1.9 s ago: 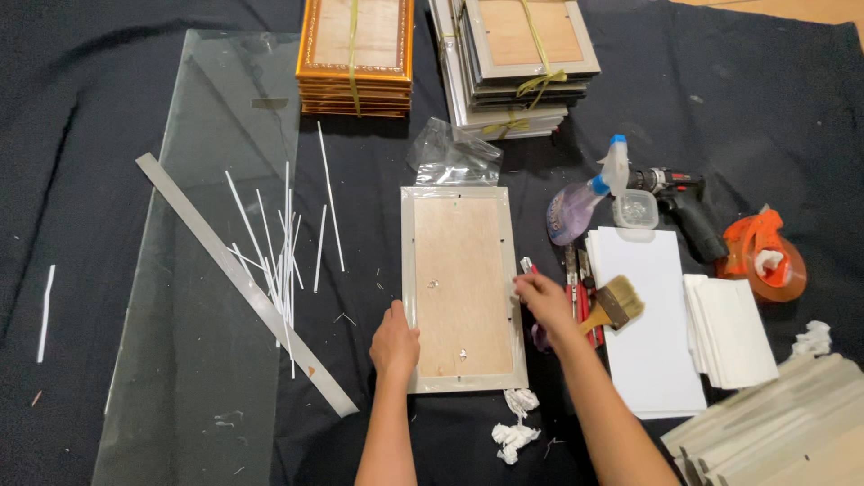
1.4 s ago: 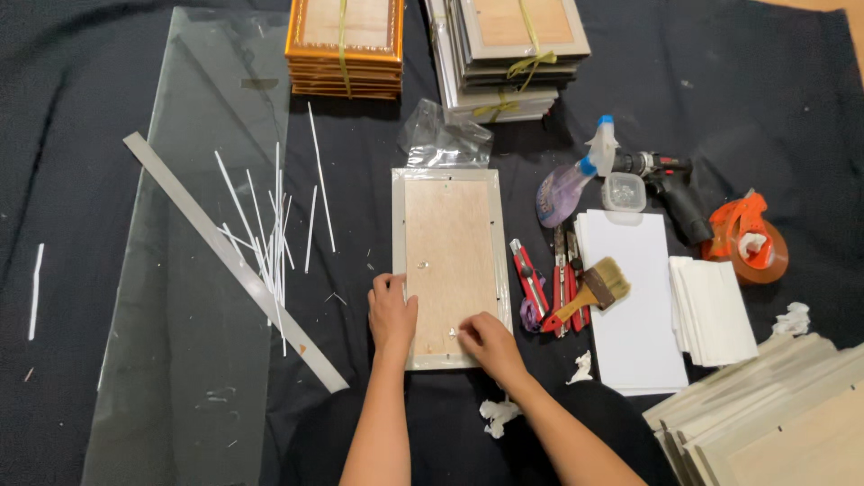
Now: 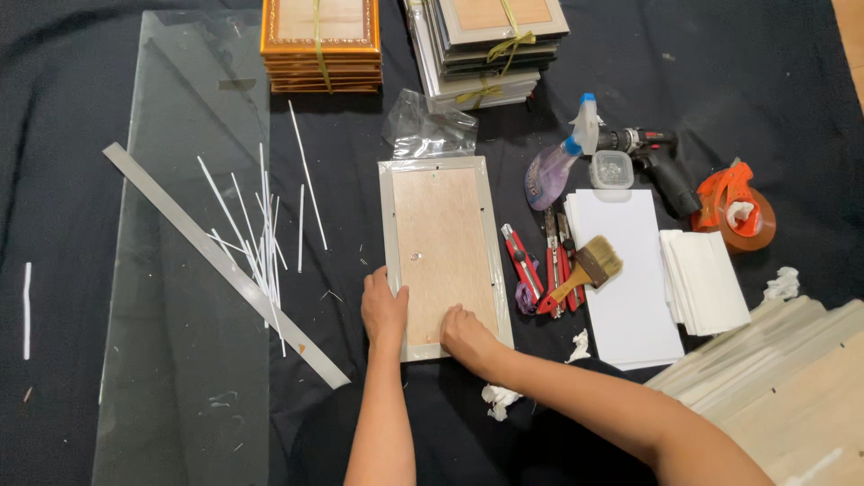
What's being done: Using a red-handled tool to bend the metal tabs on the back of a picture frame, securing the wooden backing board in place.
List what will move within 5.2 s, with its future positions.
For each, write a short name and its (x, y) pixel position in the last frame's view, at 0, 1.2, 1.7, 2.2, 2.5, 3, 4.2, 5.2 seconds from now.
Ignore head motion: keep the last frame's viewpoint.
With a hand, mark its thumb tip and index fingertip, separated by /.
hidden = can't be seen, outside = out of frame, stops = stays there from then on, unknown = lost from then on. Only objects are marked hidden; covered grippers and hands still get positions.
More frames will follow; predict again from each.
wooden backing board: (443, 252) (443, 252) (443, 252) (443, 251) (446, 251) (447, 251) (433, 229) (331, 249)
left hand: (403, 288)/(386, 270) (401, 287)/(386, 273) (402, 297)/(385, 280) (416, 320)/(386, 279) (414, 314)/(389, 277) (408, 303)/(389, 282) (384, 278)/(390, 280) (298, 293)/(272, 289)
right hand: (453, 320)/(453, 311) (453, 327)/(455, 316) (447, 326)/(449, 327) (447, 324)/(450, 320) (453, 325)/(455, 319) (502, 286)/(504, 281) (491, 285)/(492, 278) (510, 310)/(512, 306)

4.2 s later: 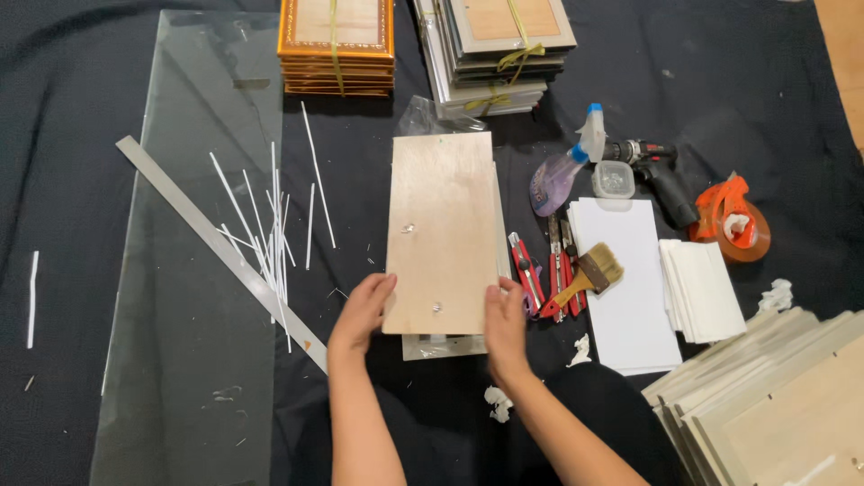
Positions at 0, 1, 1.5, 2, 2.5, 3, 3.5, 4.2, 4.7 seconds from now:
wooden backing board: (441, 231) (337, 249) stops
red-handled paintbrush: (587, 277) (587, 277) (587, 277) (590, 276) (597, 270) (459, 317) (462, 296) (496, 282) (520, 272)
left hand: (392, 277)/(397, 280) (305, 291)/(280, 286) (392, 285)/(390, 283) (393, 295)/(386, 302) (413, 319)/(394, 314) (400, 328)/(386, 325) (393, 330)/(387, 327) (392, 330)/(380, 328) (397, 301)/(387, 308)
right hand: (498, 287)/(498, 281) (512, 314)/(514, 310) (512, 316)/(515, 298) (573, 285)/(571, 282) (592, 297)/(609, 288) (480, 302)/(477, 289) (461, 299)/(466, 295) (518, 307)/(525, 311) (516, 279)/(521, 276)

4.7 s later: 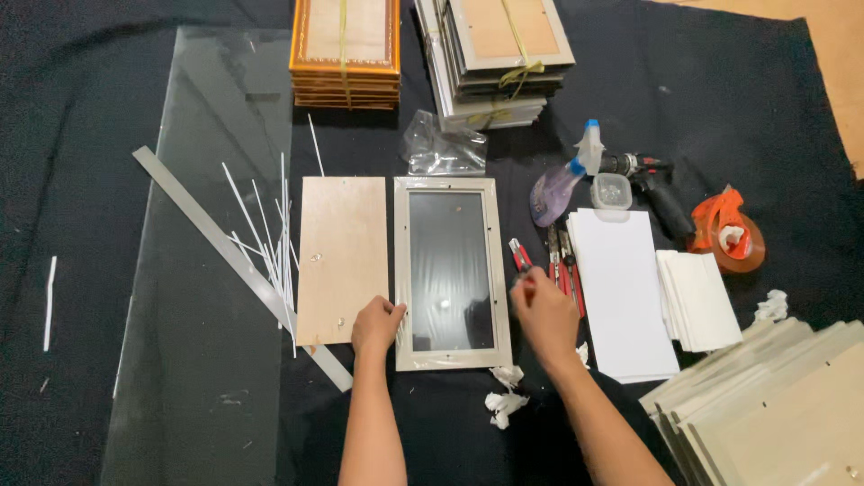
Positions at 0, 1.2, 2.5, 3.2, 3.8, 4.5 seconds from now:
red-handled paintbrush: (524, 279) (439, 229) (441, 194) (458, 186) (437, 159) (452, 178)
right hand: (520, 286)/(524, 283) (447, 224)/(451, 224) (460, 174)/(462, 193) (469, 165)/(474, 167) (438, 157)/(442, 152) (465, 168)/(473, 179)

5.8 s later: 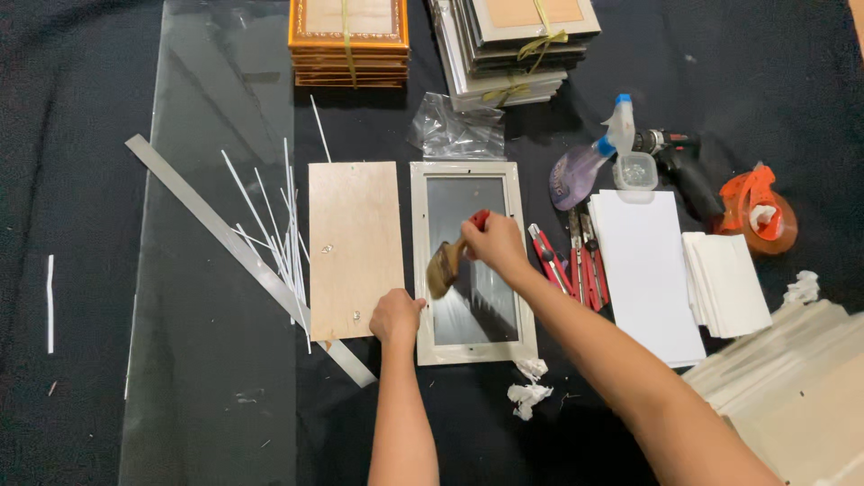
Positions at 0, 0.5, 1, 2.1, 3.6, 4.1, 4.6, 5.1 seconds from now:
red-handled paintbrush: (452, 254) (454, 180) (535, 326) (517, 240) (461, 201) (533, 190) (451, 219) (486, 325)
right hand: (462, 226)/(471, 239) (473, 166)/(473, 183) (541, 322)/(543, 318) (520, 206)/(529, 217) (479, 223)/(466, 207) (530, 198)/(533, 189) (465, 208)/(466, 213) (498, 312)/(502, 321)

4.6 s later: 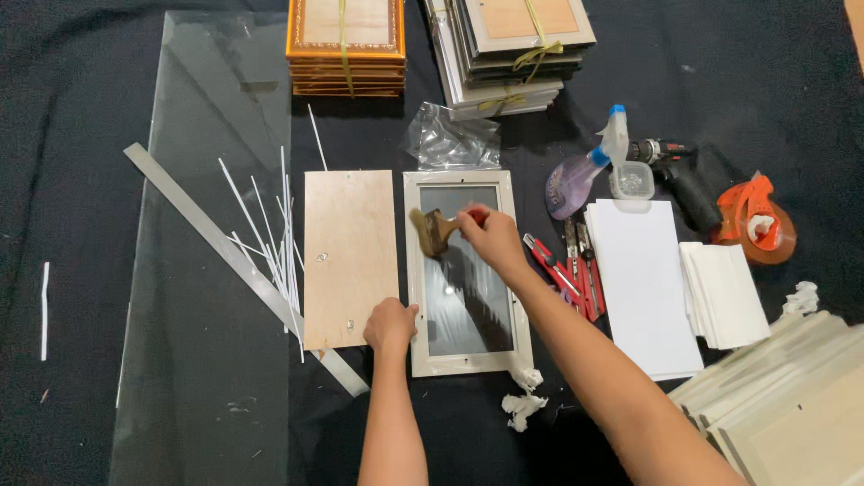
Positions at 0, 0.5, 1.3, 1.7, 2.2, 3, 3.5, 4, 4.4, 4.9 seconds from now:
red-handled paintbrush: (445, 227) (479, 334) (505, 329) (463, 299) (481, 253) (454, 194) (464, 189) (442, 225) (459, 173) (507, 195)
right hand: (459, 216)/(460, 221) (490, 321)/(494, 331) (516, 321)/(520, 318) (477, 298)/(482, 297) (498, 239)/(509, 247) (465, 180)/(472, 189) (482, 170)/(489, 181) (453, 190)/(460, 203) (476, 155)/(484, 164) (521, 173)/(528, 184)

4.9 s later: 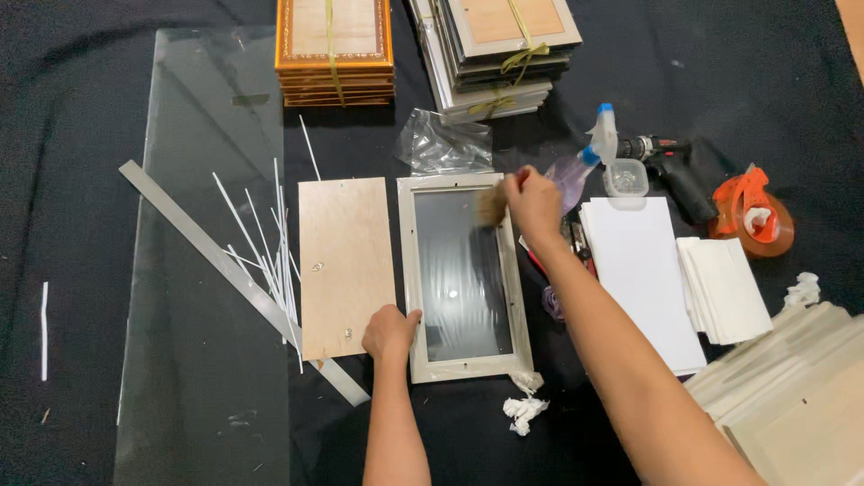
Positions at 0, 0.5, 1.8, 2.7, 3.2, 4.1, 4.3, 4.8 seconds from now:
red-handled paintbrush: (499, 198) (524, 235) (511, 312) (518, 335) (510, 337) (507, 274) (488, 264) (484, 225)
left hand: (419, 313)/(399, 321) (409, 309)/(395, 318) (407, 305)/(401, 318) (406, 300)/(398, 310) (405, 300)/(399, 311) (415, 308)/(403, 316) (419, 309)/(405, 316) (422, 313)/(405, 318)
right hand: (512, 176)/(521, 186) (533, 222)/(538, 233) (521, 299)/(530, 306) (528, 326)/(531, 323) (526, 328)/(530, 324) (524, 268)/(527, 265) (505, 260)/(505, 255) (494, 208)/(499, 210)

